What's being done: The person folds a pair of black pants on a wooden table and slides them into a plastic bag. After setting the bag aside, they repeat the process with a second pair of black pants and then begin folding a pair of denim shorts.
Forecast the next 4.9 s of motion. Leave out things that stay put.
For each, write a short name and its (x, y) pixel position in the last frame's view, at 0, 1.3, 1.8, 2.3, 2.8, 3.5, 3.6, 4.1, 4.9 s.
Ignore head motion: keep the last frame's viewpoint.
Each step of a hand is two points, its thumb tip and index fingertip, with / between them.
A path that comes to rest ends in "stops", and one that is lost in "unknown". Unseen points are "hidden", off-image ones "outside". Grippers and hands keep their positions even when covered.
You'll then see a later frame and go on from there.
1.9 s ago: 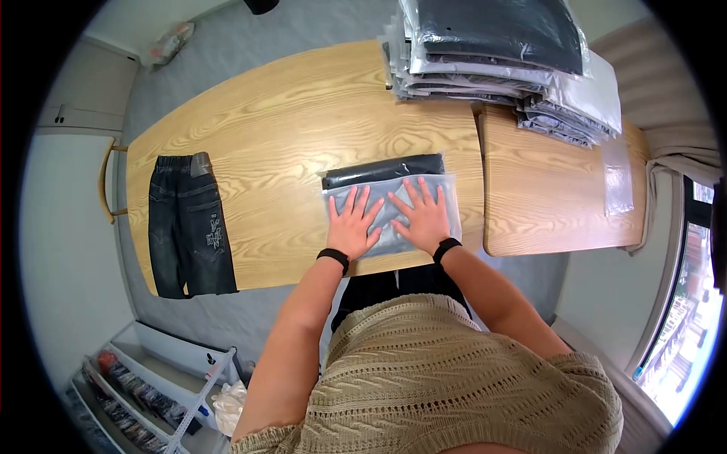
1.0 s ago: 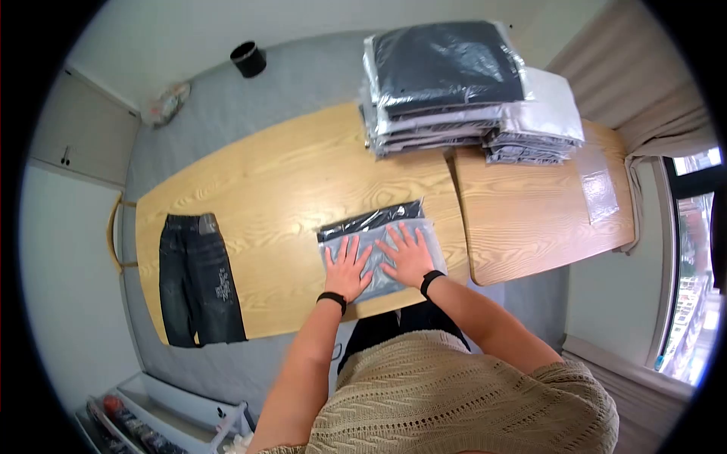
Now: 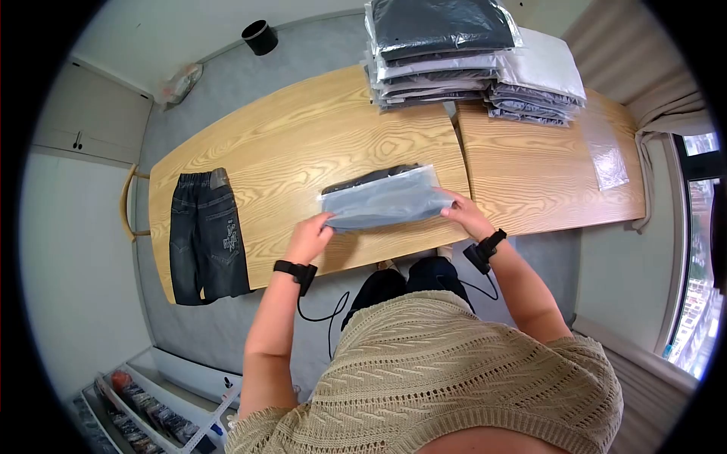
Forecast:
folded pants in a frosted plastic bag: (381, 200) (374, 199) (351, 190) (320, 117) (321, 111) stops
dark denim pants with white print: (206, 233) (206, 233) (206, 233) (206, 233) (206, 233) (206, 233) (206, 233) (213, 239) (281, 241)
left hand: (329, 226)/(332, 213) (334, 226)/(324, 219) (312, 221)/(303, 218) (282, 148)/(275, 148) (251, 179)/(241, 169) (269, 331)/(256, 326) (271, 331)/(259, 325) (244, 263)/(235, 256) (303, 258)/(304, 254)
right hand: (436, 212)/(434, 192) (424, 203)/(431, 191) (393, 194)/(398, 181) (414, 118)/(403, 112) unknown

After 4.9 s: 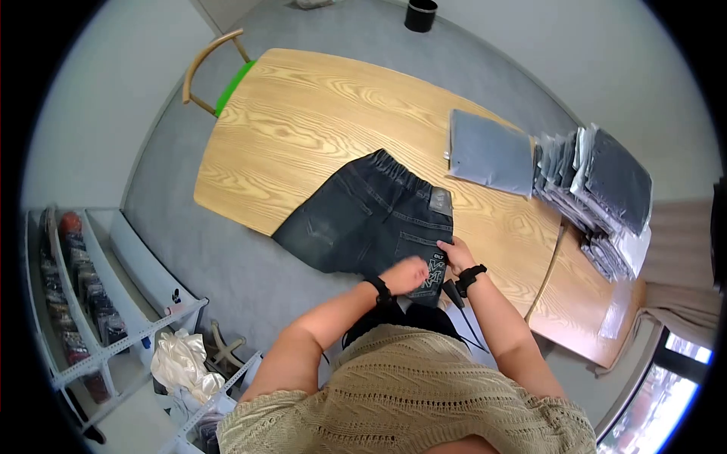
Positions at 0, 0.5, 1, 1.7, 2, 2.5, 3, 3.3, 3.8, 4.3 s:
dark denim pants with white print: (369, 224) (405, 257) (490, 324) (558, 371) (570, 366) (565, 355) (560, 359) (554, 356) (555, 341) (529, 293)
left hand: (419, 269)/(421, 266) (389, 219)/(375, 209) (516, 348)/(523, 343) (589, 388)/(592, 379) (607, 387)/(608, 375) (605, 395)/(611, 383) (598, 401)/(620, 394) (587, 397)/(604, 389) (602, 410)/(615, 406) (617, 414)/(642, 402)
right hand: (436, 237)/(435, 235) (457, 273)/(455, 263) (516, 364)/(519, 350) (584, 414)/(590, 405) (595, 407)/(599, 401) (595, 397)/(604, 387) (592, 395)/(605, 383) (585, 400)/(600, 385) (563, 384)/(573, 376) (537, 365)/(541, 363)

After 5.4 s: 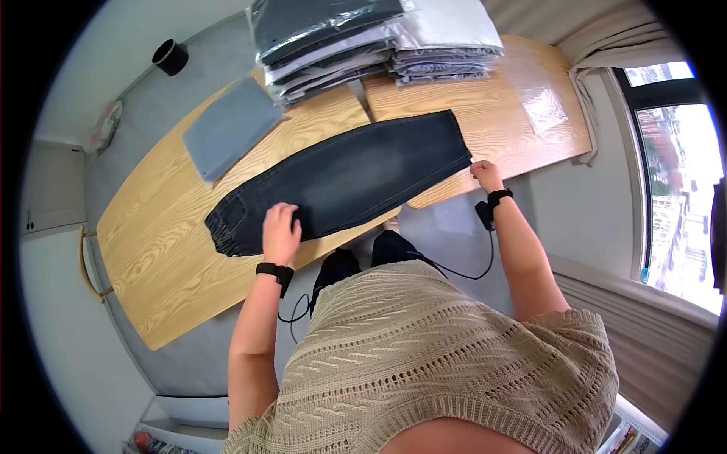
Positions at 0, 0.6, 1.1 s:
dark denim pants with white print: (344, 179) (359, 176) (350, 178)
left hand: (299, 221)/(296, 206) (325, 210)/(319, 203) (304, 231)/(294, 224)
right hand: (469, 165)/(468, 165) (461, 139)/(460, 142) (461, 152)/(460, 152)

